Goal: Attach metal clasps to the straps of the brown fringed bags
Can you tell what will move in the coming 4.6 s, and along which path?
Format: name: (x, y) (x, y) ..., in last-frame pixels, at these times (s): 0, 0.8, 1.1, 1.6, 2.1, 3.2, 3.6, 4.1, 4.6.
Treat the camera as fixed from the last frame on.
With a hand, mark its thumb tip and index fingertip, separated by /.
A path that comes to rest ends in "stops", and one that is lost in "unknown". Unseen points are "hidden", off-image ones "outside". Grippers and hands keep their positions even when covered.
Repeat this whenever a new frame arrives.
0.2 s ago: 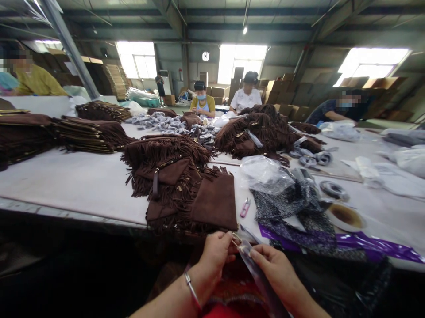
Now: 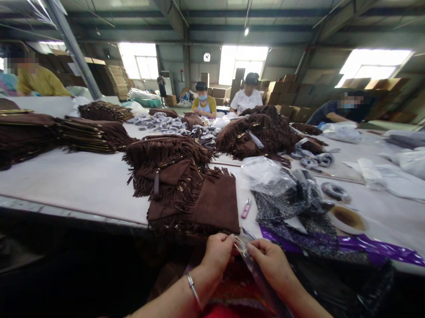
plastic-wrapped brown strap with metal clasp: (258, 276) (254, 274) (254, 276) (254, 275) (253, 276) (245, 277) (244, 271) (210, 254) (210, 263)
left hand: (236, 235)/(238, 243) (234, 243)/(235, 249) (234, 244)/(234, 249) (235, 246)/(236, 253) (230, 244)/(231, 250) (228, 243)/(228, 248) (238, 252)/(240, 258) (228, 247)/(222, 260) (220, 243)/(221, 255)
right hand: (247, 244)/(247, 254) (241, 237)/(242, 247) (241, 239)/(242, 248) (240, 240)/(241, 248) (240, 240)/(242, 250) (236, 248)/(238, 259) (231, 242)/(235, 246) (228, 220)/(231, 226) (226, 225)/(228, 230)

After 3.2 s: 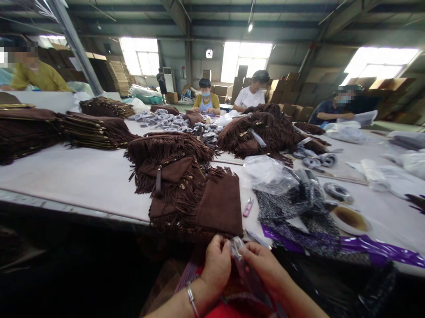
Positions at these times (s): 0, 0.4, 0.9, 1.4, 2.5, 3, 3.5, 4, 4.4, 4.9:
plastic-wrapped brown strap with metal clasp: (247, 275) (246, 269) (212, 252) (213, 260) (215, 258) (215, 262) (218, 263) (218, 263) (215, 270) (218, 257)
brown fringed bag: (218, 204) (217, 202) (215, 196) stops
left hand: (230, 241)/(230, 247) (241, 251)/(242, 256) (231, 246)/(225, 258) (222, 242)/(223, 253) (229, 245)/(223, 260) (226, 245)/(222, 259) (226, 260)/(227, 270) (231, 254)/(228, 271) (228, 257)/(223, 272) (228, 248)/(224, 266)
right hand: (239, 247)/(240, 257) (234, 241)/(237, 244) (230, 218)/(233, 224) (228, 224)/(230, 229) (230, 222)/(235, 225) (233, 252)/(224, 249) (227, 250)/(228, 258) (222, 260)/(223, 258) (218, 284)/(222, 261) (295, 224)/(291, 218)

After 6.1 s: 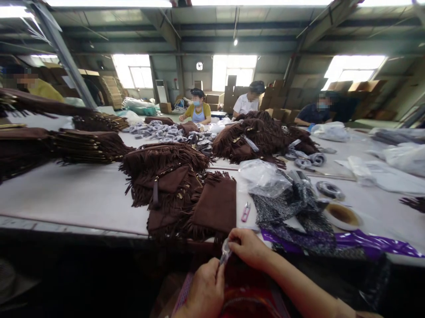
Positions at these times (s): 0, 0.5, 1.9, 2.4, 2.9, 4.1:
right hand: (232, 243)/(228, 245) (237, 234)/(236, 240) unknown

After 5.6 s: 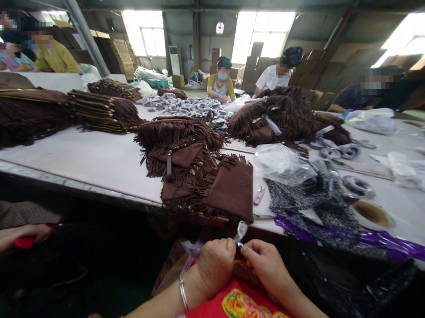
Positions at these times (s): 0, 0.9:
left hand: (227, 251)/(232, 254) (240, 239)/(236, 254)
right hand: (242, 247)/(246, 258) (239, 240)/(241, 250)

